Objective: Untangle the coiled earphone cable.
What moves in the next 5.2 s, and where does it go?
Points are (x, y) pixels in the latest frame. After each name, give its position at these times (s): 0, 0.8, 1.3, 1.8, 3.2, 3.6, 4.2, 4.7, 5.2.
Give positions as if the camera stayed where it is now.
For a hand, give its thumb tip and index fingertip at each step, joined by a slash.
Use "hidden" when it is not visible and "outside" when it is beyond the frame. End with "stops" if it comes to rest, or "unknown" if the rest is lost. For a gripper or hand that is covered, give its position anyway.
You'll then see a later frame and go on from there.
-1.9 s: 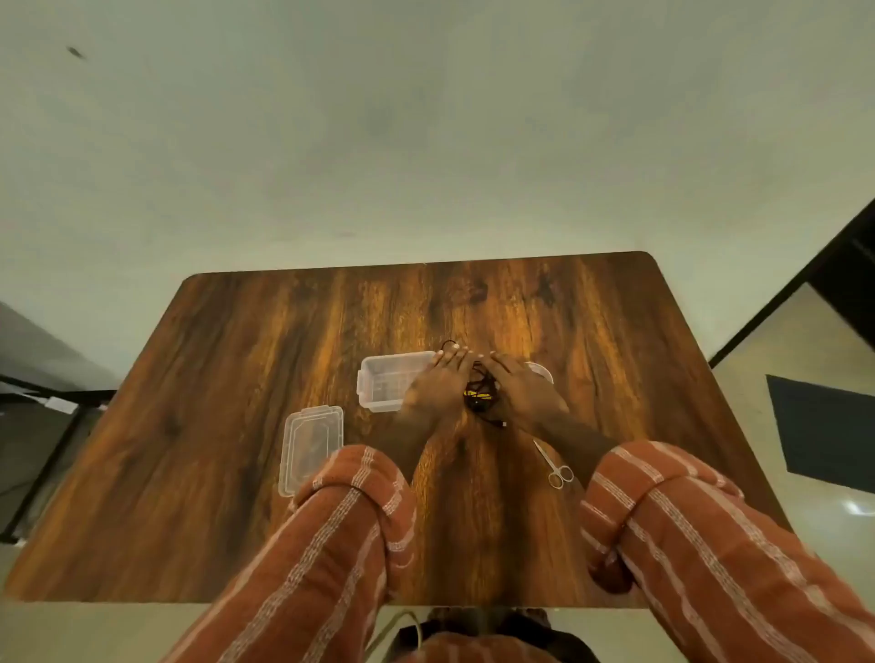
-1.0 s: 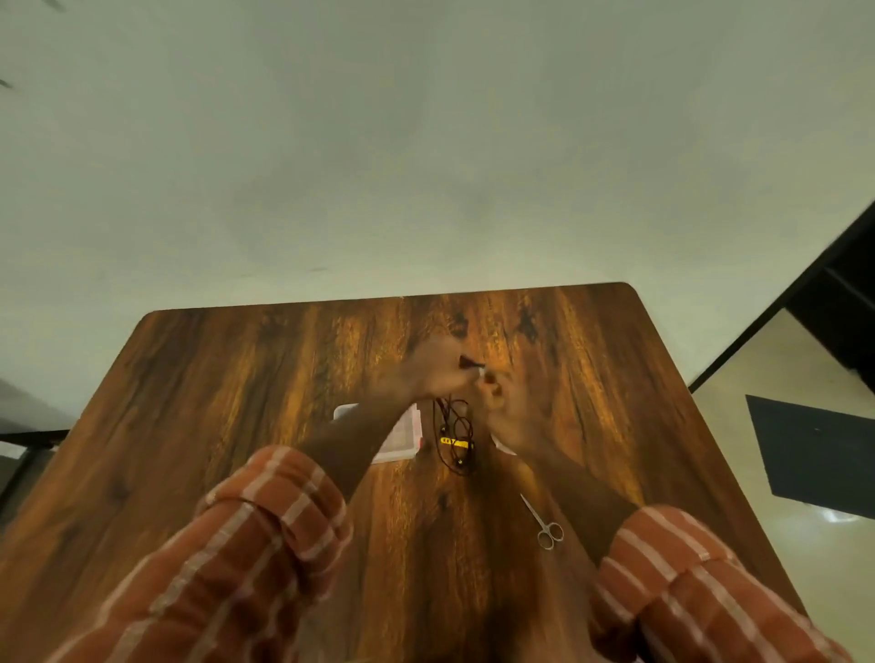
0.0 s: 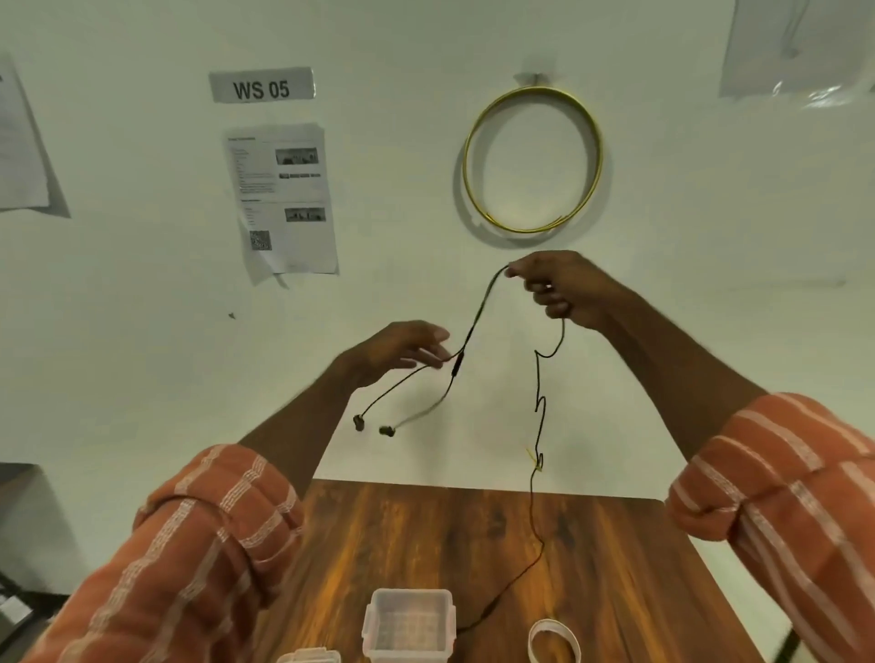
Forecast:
black earphones with yellow tag: (539, 376) (544, 391) (568, 330) (553, 357) (521, 348) (490, 385) (548, 393) (553, 370) (398, 435)
left hand: (448, 323)/(453, 336) (440, 285)/(441, 314) (390, 257)/(388, 276) (517, 235)/(514, 255) (418, 326)/(418, 346) (436, 329)/(441, 347) (414, 383)/(419, 397) (408, 446)/(411, 465) (394, 312)/(412, 294)
right hand: (508, 272)/(506, 281) (498, 262)/(496, 278) (538, 267)/(532, 279) (521, 229)/(526, 248) (612, 238)/(616, 244) (525, 340)/(525, 353) (506, 303)/(523, 308) (567, 290)/(579, 296) (397, 450)/(373, 455)

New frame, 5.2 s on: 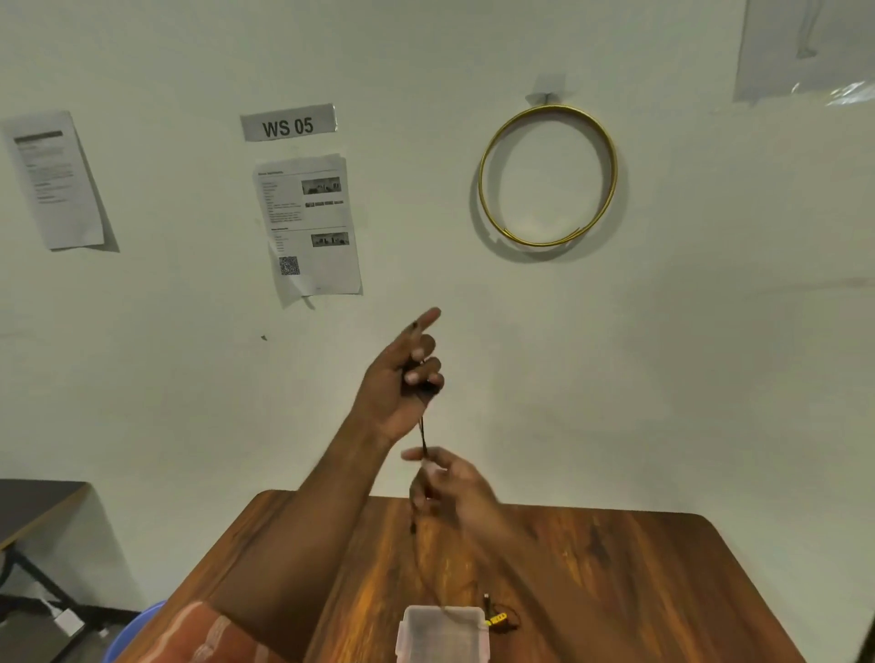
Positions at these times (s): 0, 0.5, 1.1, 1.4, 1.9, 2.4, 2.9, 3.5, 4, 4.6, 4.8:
black earphones with yellow tag: (425, 451) (527, 424) (420, 463) (502, 398) (439, 412) (501, 440) (448, 404) (461, 384) (476, 450) (458, 406) (500, 477)
left hand: (418, 332)/(434, 314) (452, 424)/(481, 416) (388, 308)/(382, 289) (453, 406)/(470, 388) (398, 308)/(415, 303) (487, 438)/(526, 447) (422, 309)/(432, 313) (428, 346)/(479, 343) (473, 425)/(501, 468) (478, 411)/(482, 439) (497, 444)/(521, 496)
right hand: (424, 466)/(402, 471) (502, 362)/(487, 381) (443, 516)/(427, 528) (528, 379)/(513, 398) (477, 472)/(463, 494) (550, 360)/(535, 377) (500, 456)/(484, 467) (497, 427)/(485, 447) (523, 414)/(518, 430) (496, 484)/(485, 499) (523, 433)/(517, 452)

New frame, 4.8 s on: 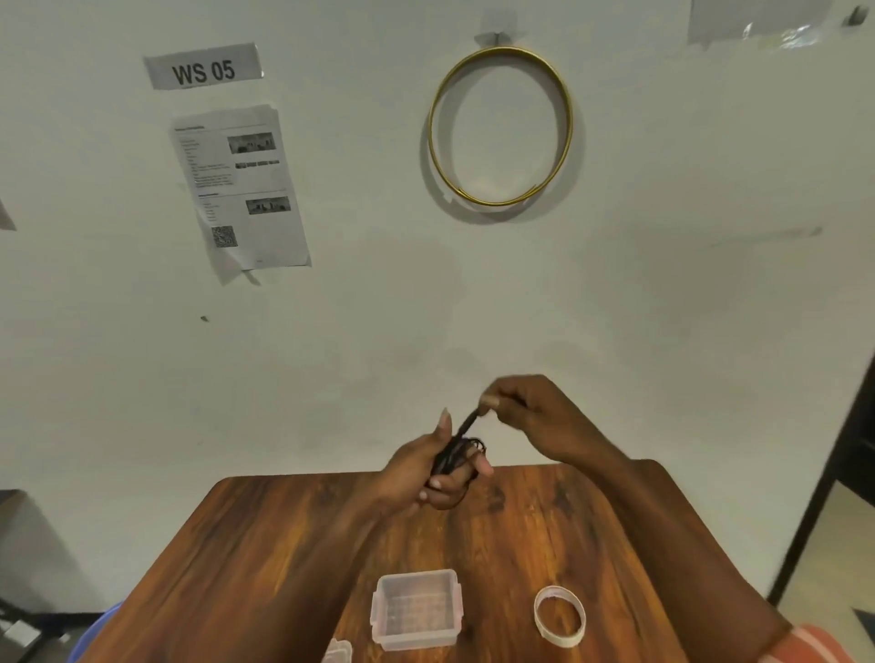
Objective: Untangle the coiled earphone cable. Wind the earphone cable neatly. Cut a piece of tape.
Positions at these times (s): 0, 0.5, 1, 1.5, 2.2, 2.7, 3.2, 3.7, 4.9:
black earphones with yellow tag: (458, 448) (462, 485) (465, 568) (484, 658) outside outside outside stops
roll of white tape: (559, 615) (559, 615) (559, 615) (559, 615) (559, 615) (550, 594) (478, 503) (450, 483) (490, 572)
left hand: (456, 413)/(483, 463) (452, 435)/(458, 470) (450, 537)/(456, 561) (464, 642)/(467, 641) outside/(458, 653) (465, 625)/(463, 613) (477, 519)/(468, 489) (431, 475)/(432, 472) (460, 542)/(460, 521)
right hand: (483, 399)/(477, 419) (467, 451)/(450, 474) (482, 567)/(467, 567) (496, 651)/(497, 649) outside/(506, 658) (562, 632)/(554, 613) (484, 536)/(481, 518) (455, 500)/(455, 478) outside

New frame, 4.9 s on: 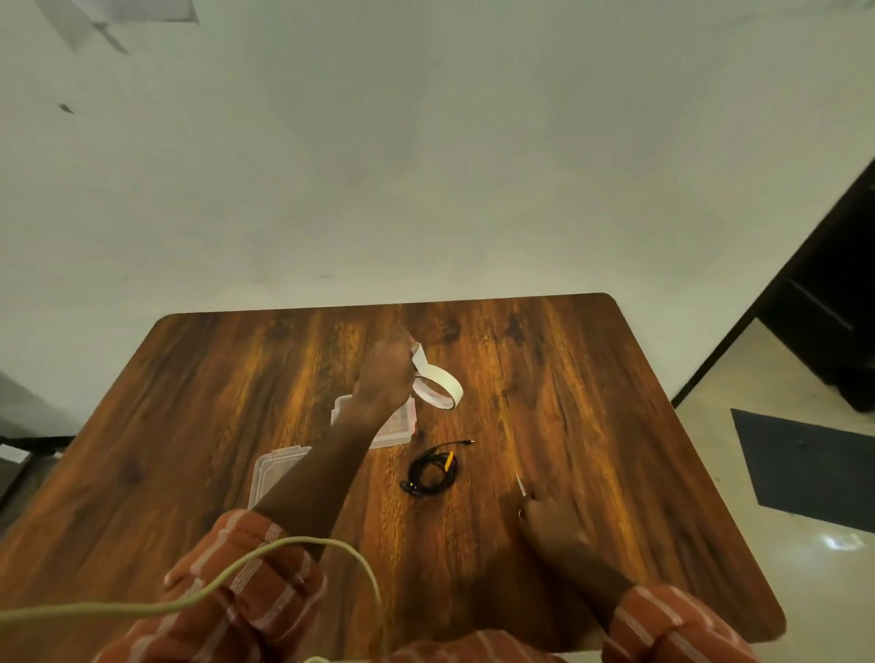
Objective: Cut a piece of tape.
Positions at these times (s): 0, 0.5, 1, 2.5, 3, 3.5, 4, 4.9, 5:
roll of white tape: (437, 387) (443, 380) (443, 375) (457, 344) (455, 335) (456, 334) (454, 335) (457, 415) (458, 415)
small metal scissors: (524, 495) (531, 479) (507, 461) (412, 387) (420, 361) (423, 355) (424, 355) (518, 473) (521, 485)
left hand: (411, 364)/(411, 345) (405, 351)/(405, 342) (400, 349)/(400, 340) (400, 311)/(403, 313) (393, 302)/(398, 306) (392, 305)/(396, 308) (392, 308)/(396, 310) (435, 386)/(436, 363) (438, 386)/(438, 363)
right hand: (521, 510)/(523, 501) (526, 504)/(526, 495) (499, 471)/(495, 463) (407, 406)/(405, 391) (411, 367)/(396, 374) (410, 352)/(403, 353) (411, 356)/(403, 359) (519, 475)/(525, 471) (507, 445)/(513, 445)

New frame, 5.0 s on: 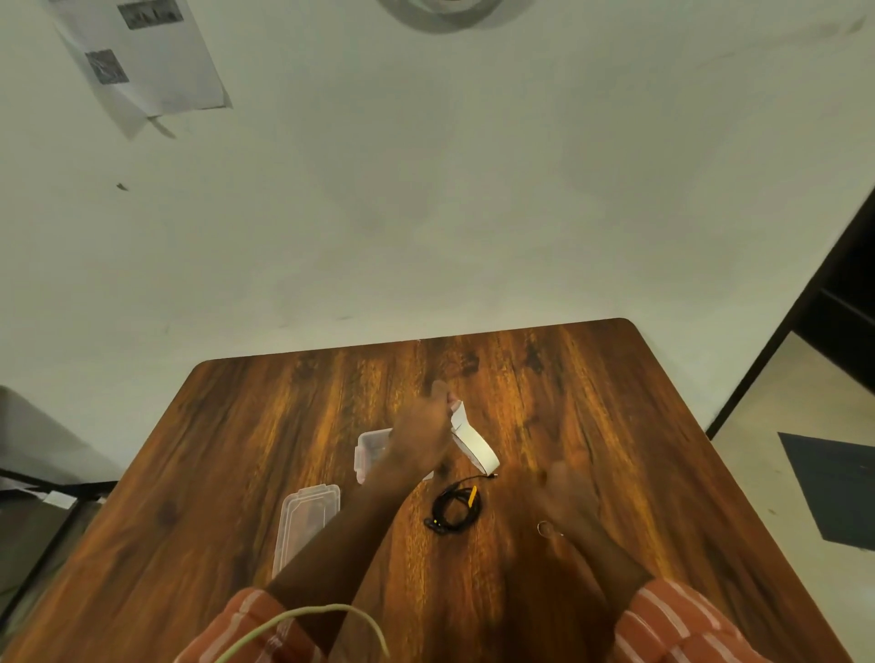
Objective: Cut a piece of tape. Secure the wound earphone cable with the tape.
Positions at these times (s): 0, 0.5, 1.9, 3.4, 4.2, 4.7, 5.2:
black earphones with yellow tag: (457, 507) (457, 507) (457, 507) (442, 495) (458, 447) (436, 426) (442, 436)
roll of white tape: (476, 448) (462, 454) (559, 467) stops
small piece of white tape: hidden hidden (450, 439) (515, 509) (455, 438) (425, 431) (418, 421)
left hand: (454, 419)/(453, 397) (453, 414)/(458, 405) (446, 454)/(445, 452) (440, 510)/(437, 506) (442, 448)/(453, 421) (441, 443)/(457, 431) (424, 430)/(448, 418)
right hand: (529, 478)/(536, 477) (462, 441)/(461, 424) (468, 434)/(456, 453) (523, 532)/(522, 535) (455, 461)/(452, 461) (451, 458)/(437, 443) (438, 437)/(438, 431)

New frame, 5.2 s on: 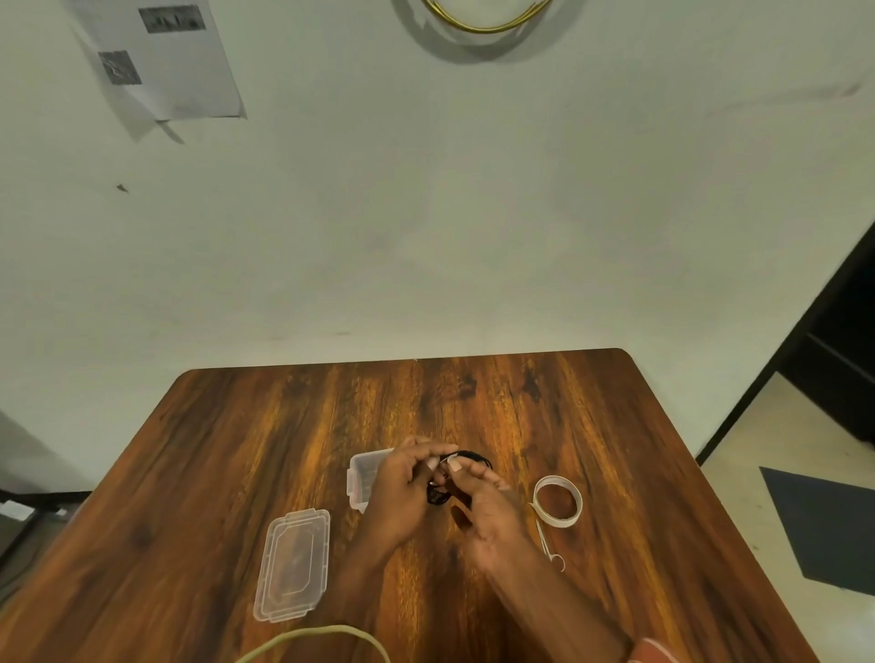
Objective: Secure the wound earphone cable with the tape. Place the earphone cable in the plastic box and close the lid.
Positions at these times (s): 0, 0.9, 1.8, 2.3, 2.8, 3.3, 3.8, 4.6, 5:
black earphones with yellow tag: (458, 473) (456, 457) (383, 443) (379, 438) (397, 450) (414, 466) stops
small piece of white tape: (446, 462) (452, 449) (376, 417) (361, 417) (387, 434) (411, 450) stops
clear plastic lid: (293, 565) (293, 565) (293, 565) (293, 565) (293, 565) (293, 565) (294, 565) (457, 477) (448, 504)
clear plastic box: (376, 478) (376, 478) (376, 478) (376, 478) (398, 459) (403, 456) (437, 492) (446, 510) (446, 510)
left hand: (432, 461)/(458, 450) (438, 465)/(454, 450) (379, 427)/(385, 434) (367, 446)/(376, 448) (392, 461)/(390, 460) (359, 469)/(358, 457) (339, 569)/(326, 556) (421, 458)/(417, 461) (409, 477)/(403, 469)
right hand: (446, 469)/(447, 462) (442, 462)/(443, 457) (408, 424)/(398, 425) (402, 459)/(397, 442) (410, 460)/(411, 452) (444, 465)/(439, 451) (478, 512)/(470, 498) (496, 463)/(496, 456) (488, 497)/(485, 493)

